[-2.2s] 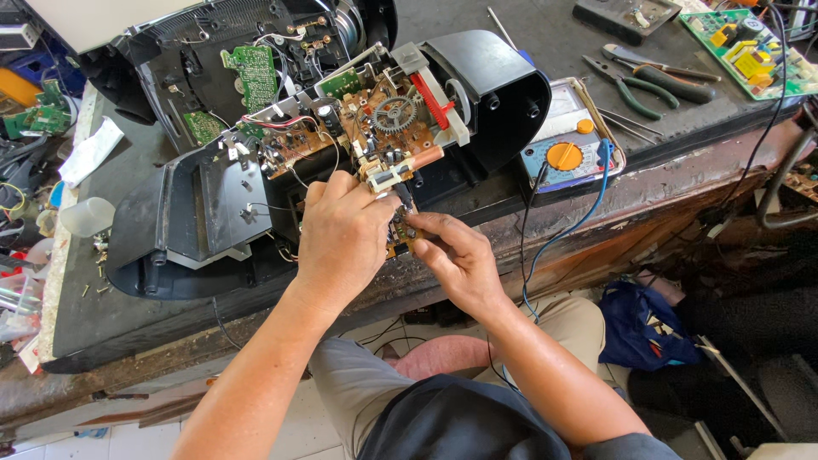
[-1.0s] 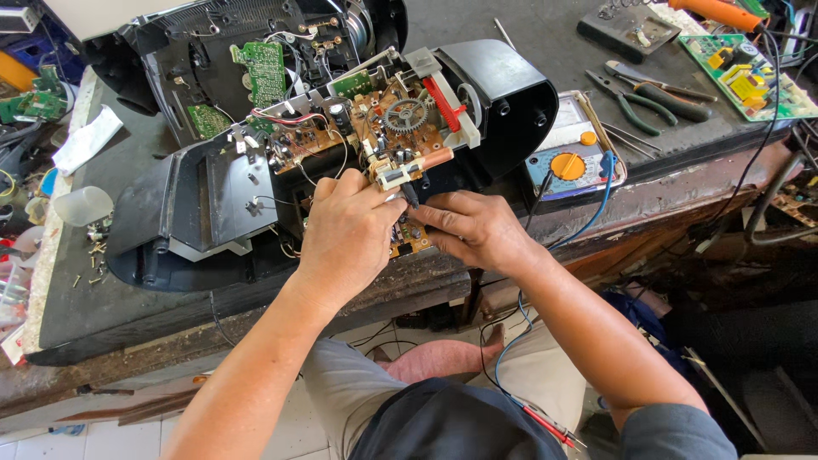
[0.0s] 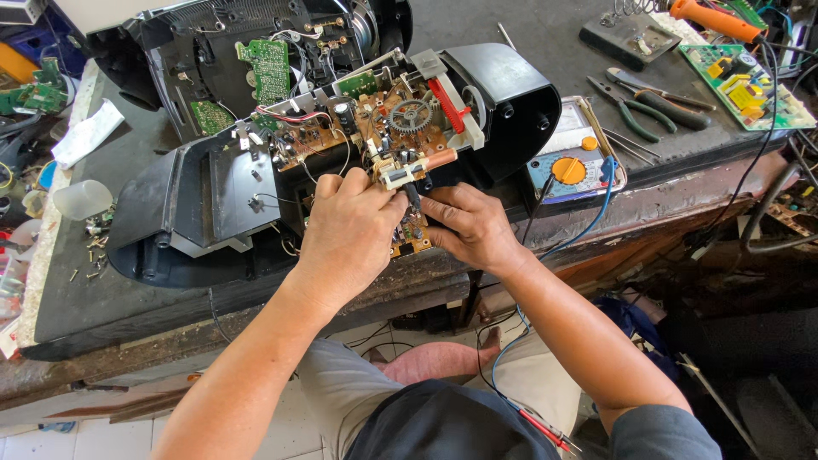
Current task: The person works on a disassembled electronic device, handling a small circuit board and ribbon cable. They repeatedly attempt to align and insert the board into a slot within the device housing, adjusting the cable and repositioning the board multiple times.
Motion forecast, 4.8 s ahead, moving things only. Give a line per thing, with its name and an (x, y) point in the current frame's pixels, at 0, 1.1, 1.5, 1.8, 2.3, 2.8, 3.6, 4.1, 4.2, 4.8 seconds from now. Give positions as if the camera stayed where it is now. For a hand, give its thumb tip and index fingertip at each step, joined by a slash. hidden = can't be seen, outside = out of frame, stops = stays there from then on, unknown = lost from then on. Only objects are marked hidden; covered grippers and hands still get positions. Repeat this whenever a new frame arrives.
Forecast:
small brown and green circuit board: (406, 233) (407, 234) (409, 234) (409, 234) (408, 235) (408, 235) (374, 231) (348, 235) (345, 236) (358, 234)
white flat ribbon cable: hidden hidden hidden (390, 202) (390, 203) (390, 204) (377, 197) (371, 189) (375, 183) (370, 190)
left hand: (391, 210)/(403, 200) (387, 216)/(399, 206) (391, 216)/(401, 208) (396, 220)/(404, 212) (396, 221)/(401, 211) (397, 218)/(404, 206) (356, 238)/(359, 194) (360, 191)/(372, 143) (365, 184)/(371, 139) (362, 187)/(361, 154)
right hand: (420, 232)/(417, 203) (418, 224)/(417, 207) (421, 223)/(422, 203) (415, 240)/(420, 205) (415, 244)/(423, 209) (414, 244)/(422, 207) (415, 258)/(424, 229) (380, 248)/(371, 231) (377, 250)/(366, 235) (385, 233)/(368, 214)

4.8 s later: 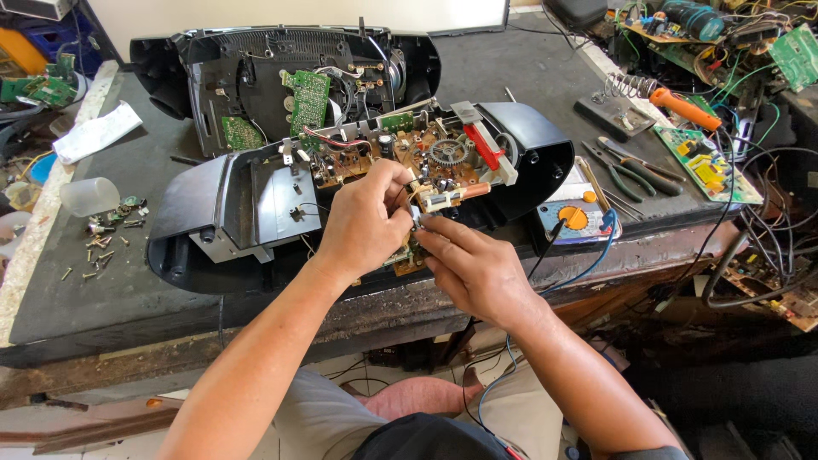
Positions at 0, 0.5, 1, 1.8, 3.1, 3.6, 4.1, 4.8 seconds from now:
small brown and green circuit board: (404, 254) (397, 256) (388, 252) (387, 252) (394, 246) (392, 258) (404, 255) (389, 249)
black boombox housing with main board and gears: (364, 169) (364, 169) (364, 169) (364, 169) (364, 169) (374, 185) (370, 178) (370, 178)
left hand: (403, 212)/(408, 183) (392, 209)/(397, 185) (384, 202)/(392, 180) (391, 197)/(390, 186) (302, 152)/(281, 123) (307, 200)/(282, 167) (389, 199)/(386, 193) (395, 200)/(405, 199)
right hand: (428, 256)/(416, 237) (417, 245)/(410, 213) (412, 235)/(419, 218) (407, 242)/(407, 210) (407, 266)/(371, 297) (407, 279)/(382, 292) (411, 274)/(389, 291) (401, 272)/(378, 286)

